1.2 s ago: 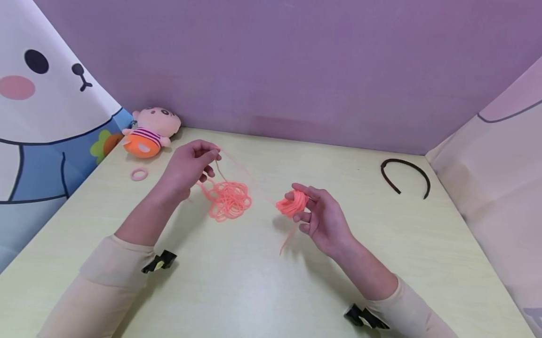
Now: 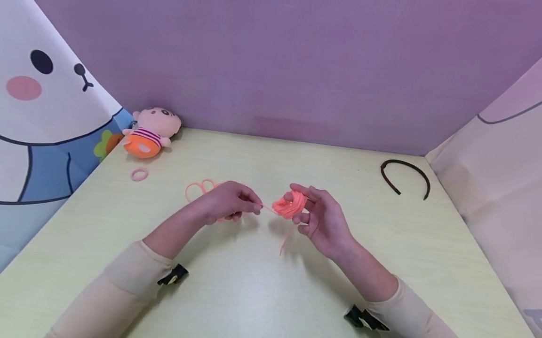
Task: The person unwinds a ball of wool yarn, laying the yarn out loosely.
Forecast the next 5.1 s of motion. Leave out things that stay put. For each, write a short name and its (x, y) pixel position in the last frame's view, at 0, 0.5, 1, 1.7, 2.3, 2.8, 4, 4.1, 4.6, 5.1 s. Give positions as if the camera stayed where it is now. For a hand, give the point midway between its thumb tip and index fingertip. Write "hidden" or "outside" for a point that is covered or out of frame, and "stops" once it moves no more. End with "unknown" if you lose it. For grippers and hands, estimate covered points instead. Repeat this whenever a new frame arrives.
left hand: (258, 209) (240, 181) (228, 167) (242, 178) (272, 212) (253, 191) (220, 154) (231, 163) (271, 206) (246, 182)

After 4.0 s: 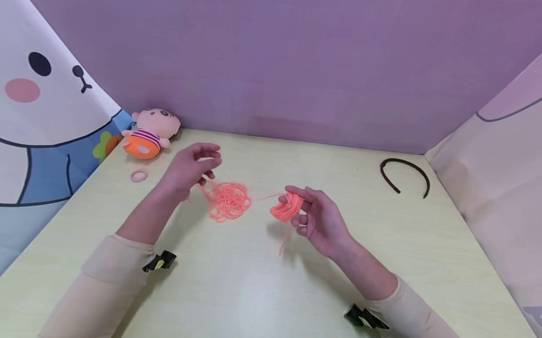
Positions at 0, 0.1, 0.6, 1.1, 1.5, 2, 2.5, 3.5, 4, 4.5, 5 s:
left hand: (219, 155) (230, 164) (271, 206) (246, 182) (225, 167) (207, 154) (208, 158) (264, 201) (249, 184) (225, 169) (248, 187)

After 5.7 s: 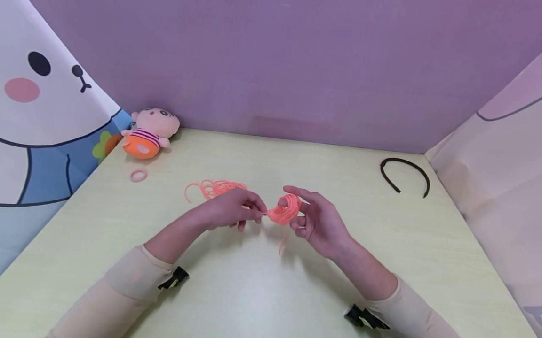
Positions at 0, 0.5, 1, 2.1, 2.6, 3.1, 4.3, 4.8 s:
coral pink wool yarn: (285, 210) (286, 210) (289, 207) (288, 208) (286, 208) (289, 207) (292, 201) (292, 207)
left hand: (262, 217) (246, 179) (230, 165) (258, 217) (241, 184) (224, 162) (225, 163) (268, 204)

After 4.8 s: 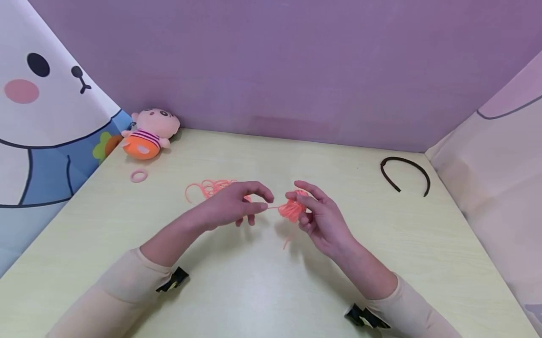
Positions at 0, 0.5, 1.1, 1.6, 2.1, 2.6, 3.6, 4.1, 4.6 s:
left hand: (268, 204) (277, 214) (254, 195) (233, 173) (211, 150) (196, 144) (273, 210) (256, 192) (227, 161)

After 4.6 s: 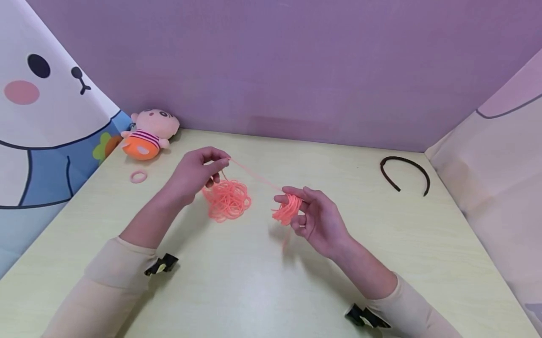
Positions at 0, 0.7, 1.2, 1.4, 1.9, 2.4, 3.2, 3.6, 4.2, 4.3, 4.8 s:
left hand: (227, 161) (211, 150) (255, 197) (263, 215) (246, 193) (229, 171) (218, 163) (255, 205) (248, 200) (243, 193) (229, 169)

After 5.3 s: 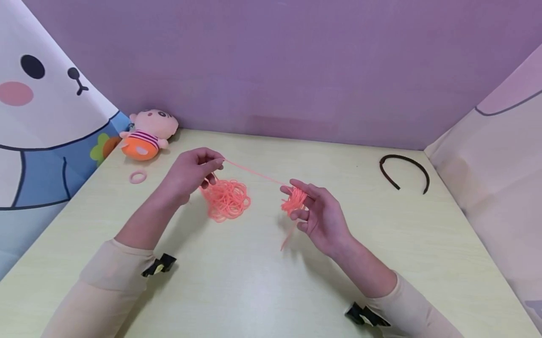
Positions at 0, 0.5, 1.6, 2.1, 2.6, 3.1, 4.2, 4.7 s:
coral pink wool yarn: (294, 201) (294, 201) (289, 204) (285, 201) (282, 197) (283, 203) (288, 204) (289, 201)
left hand: (221, 161) (219, 159) (262, 204) (241, 176) (226, 160) (216, 151) (240, 177) (254, 218)

